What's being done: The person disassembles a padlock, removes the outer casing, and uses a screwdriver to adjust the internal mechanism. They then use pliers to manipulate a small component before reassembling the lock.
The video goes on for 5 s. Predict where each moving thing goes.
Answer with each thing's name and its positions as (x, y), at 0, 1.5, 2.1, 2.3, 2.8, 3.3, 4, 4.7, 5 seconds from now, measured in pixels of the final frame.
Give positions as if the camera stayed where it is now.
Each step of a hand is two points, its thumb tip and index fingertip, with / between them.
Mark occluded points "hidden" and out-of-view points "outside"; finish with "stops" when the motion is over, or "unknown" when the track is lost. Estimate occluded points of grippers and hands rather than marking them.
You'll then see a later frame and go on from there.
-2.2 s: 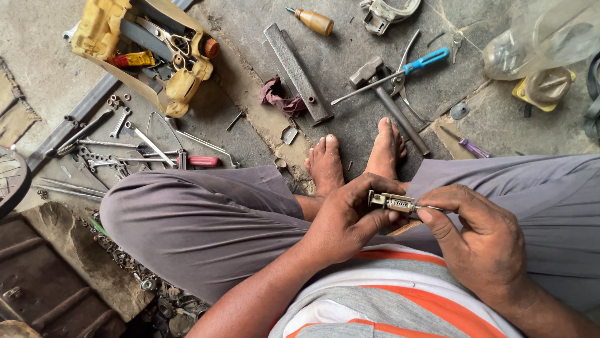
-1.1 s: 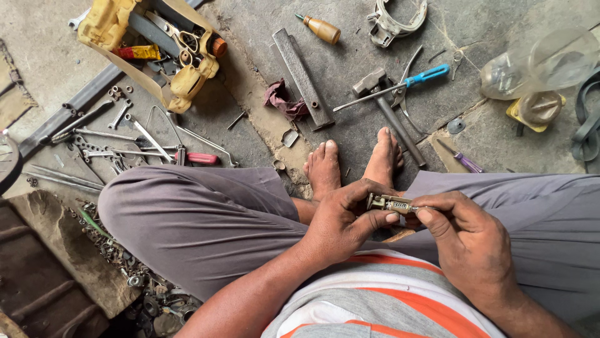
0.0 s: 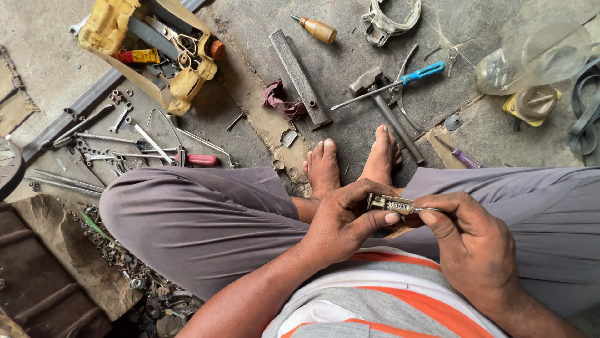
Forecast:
brass lock mechanism: (391, 204) (378, 202) (362, 179) (364, 173) (363, 165) (370, 168) (366, 163) (374, 167) (374, 167)
silver key: (423, 209) (394, 218) (376, 206) (375, 201) (368, 196) (371, 199) (371, 193) (381, 197) (382, 198)
metal pliers: (397, 92) (397, 92) (397, 92) (397, 92) (403, 84) (408, 76) (417, 91) (427, 180) (413, 187)
left hand: (393, 218)/(395, 200) (389, 224)/(382, 182) (371, 203)/(363, 156) (369, 201)/(366, 149) (364, 187)/(368, 142) (365, 193)/(374, 144) (366, 190)/(372, 141) (377, 190)/(379, 141) (378, 192)/(372, 143)
right hand: (425, 214)/(424, 208) (397, 228)/(399, 222) (423, 161)/(430, 160) (416, 118)/(418, 103) (392, 107)/(394, 74) (401, 104)/(400, 78) (411, 122)/(426, 102) (491, 160)/(433, 133) (485, 165)/(431, 141)

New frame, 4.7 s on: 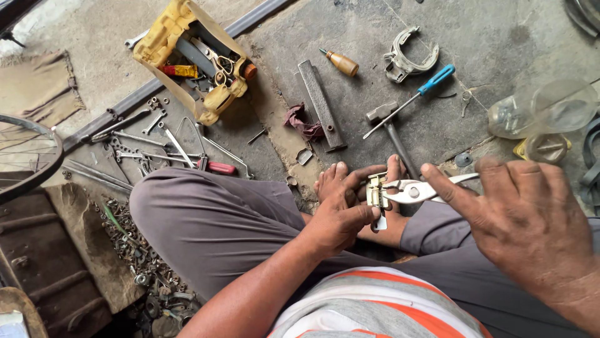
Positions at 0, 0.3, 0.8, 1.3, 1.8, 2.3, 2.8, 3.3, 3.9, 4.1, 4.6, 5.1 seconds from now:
brass lock mechanism: (377, 192) (377, 192) (374, 192) (373, 192) (376, 191) (378, 194) (379, 195) (378, 195) (378, 189) (375, 189) (370, 188) (365, 189)
metal pliers: (424, 191) (418, 197) (408, 197) (408, 197) (433, 189) (423, 194) (419, 198) (418, 200) (419, 183) (453, 154) (442, 144) (429, 152)
left hand: (377, 213)/(384, 169) (377, 216)/(377, 169) (380, 217)/(378, 169) (377, 216)/(375, 172) (375, 212)/(383, 169) (381, 217)/(386, 172) (383, 221)/(385, 174) (382, 217)/(389, 176) (379, 212)/(385, 169) (376, 213)/(380, 165) (368, 206)/(372, 167) (374, 208)/(363, 170)
right hand: (484, 199)/(433, 167) (478, 203)/(432, 175) (451, 202)/(428, 168) (448, 184)/(462, 185) (478, 204)/(463, 185) (481, 195)/(430, 166) (478, 196)/(428, 170) (468, 203)/(423, 175) (466, 187)/(446, 167) (475, 173)/(477, 155) (445, 158)/(458, 149) (428, 161)/(437, 153)

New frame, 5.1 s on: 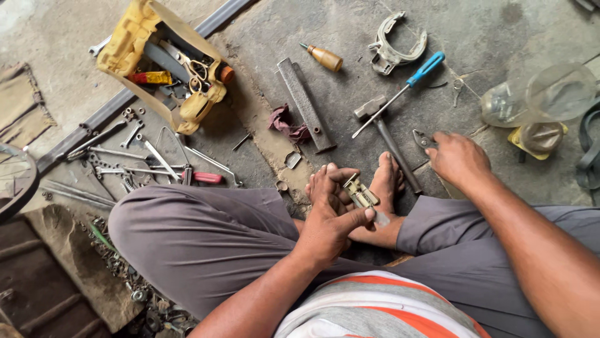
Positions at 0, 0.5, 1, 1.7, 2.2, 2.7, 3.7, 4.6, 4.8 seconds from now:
brass lock mechanism: (361, 192) (369, 196) (381, 216) (371, 208) (375, 212) (372, 213) (388, 206) (391, 212) (392, 214)
silver key: (380, 218) (397, 212) (419, 222) (425, 216) (418, 224) (418, 227) (422, 213) (430, 218) (431, 218)
left hand: (372, 212)/(358, 172) (374, 211)/(357, 179) (391, 231)/(388, 205) (381, 219)/(374, 202) (391, 230)/(377, 203) (386, 226)/(373, 192) (379, 217)/(381, 183) (383, 223)/(386, 204) (386, 223)/(385, 209)
right hand: (427, 152)/(436, 142) (400, 217)/(405, 209) (412, 225)/(414, 215) (435, 218)/(431, 216) (427, 227)/(425, 223) (423, 231)/(423, 222) (415, 218)/(417, 202) stops

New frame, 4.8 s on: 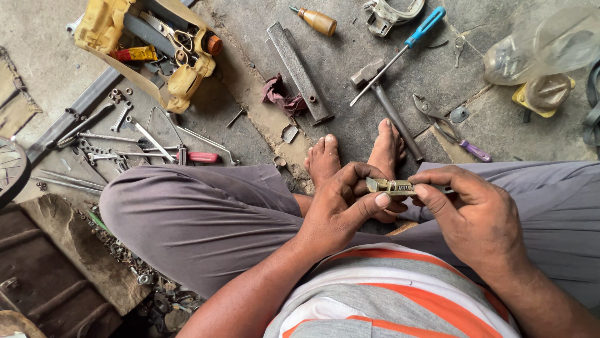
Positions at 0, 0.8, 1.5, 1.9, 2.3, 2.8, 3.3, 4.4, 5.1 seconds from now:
left hand: (385, 198)/(383, 183) (393, 208)/(391, 188) (382, 206)/(386, 181) (383, 206)/(387, 176) (390, 204)/(383, 166) (385, 204)/(384, 175) (381, 200)/(379, 181) stops
right hand: (418, 189)/(418, 178) (408, 209)/(419, 189) (447, 186)/(434, 170) (441, 188)/(430, 173) (437, 190)/(425, 177) (437, 190)/(424, 173) (438, 189)/(433, 168) (436, 188)/(428, 171) (433, 190)/(426, 173)

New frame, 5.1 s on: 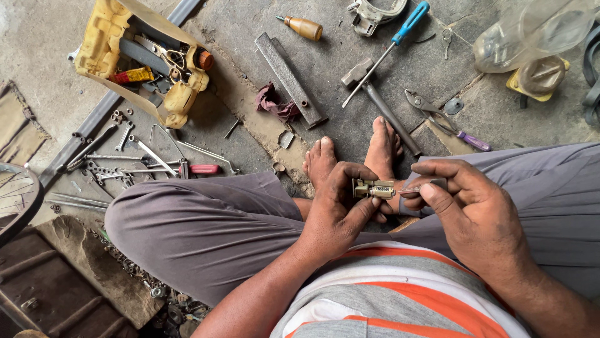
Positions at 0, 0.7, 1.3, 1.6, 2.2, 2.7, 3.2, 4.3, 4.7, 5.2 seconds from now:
silver key: (419, 189) (417, 188) (415, 188) (416, 186) (421, 184) (406, 190) (397, 193) (400, 199) stops
left hand: (376, 199)/(372, 183) (377, 196)/(371, 178) (377, 198)/(370, 179) (379, 200)/(374, 178) (379, 196)/(370, 176) (387, 207)/(378, 183) (385, 208)/(378, 183) stops
right hand: (427, 188)/(419, 170) (424, 186)/(418, 170) (418, 190)/(416, 172) (420, 189)/(418, 176) (430, 189)/(428, 181) (418, 187)/(412, 183) (410, 190)/(406, 186) (412, 201)/(417, 188) (411, 202)/(416, 190) (411, 197)/(412, 190)

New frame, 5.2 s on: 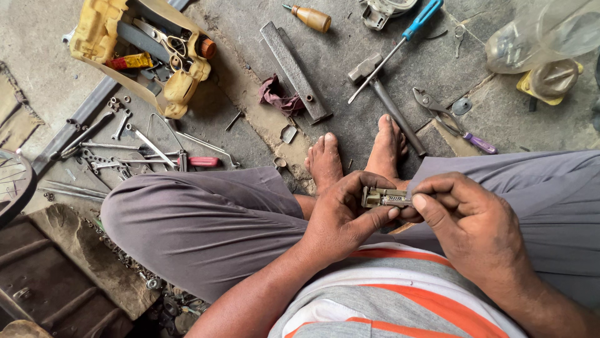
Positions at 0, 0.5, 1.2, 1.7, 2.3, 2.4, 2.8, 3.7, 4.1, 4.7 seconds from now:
brass lock mechanism: (384, 198) (382, 195) (378, 191) (381, 184) (376, 165) (376, 159) (375, 148) (353, 146) (339, 161) hidden
silver key: (405, 202) (401, 196) (411, 165) (421, 57) hidden hidden hidden hidden (120, 140) hidden
left hand: (394, 214)/(389, 190) (390, 209)/(387, 189) (389, 200)/(377, 175) (391, 195)/(379, 171) (386, 177)/(374, 154) (386, 173)/(372, 151) (383, 163)/(372, 141) (368, 151)/(347, 131) (345, 156)/(339, 155) (338, 169)/(326, 163)
right hand: (420, 201)/(420, 194) (414, 196)/(414, 190) (436, 165)/(432, 153) (517, 28)/(504, 3) unknown

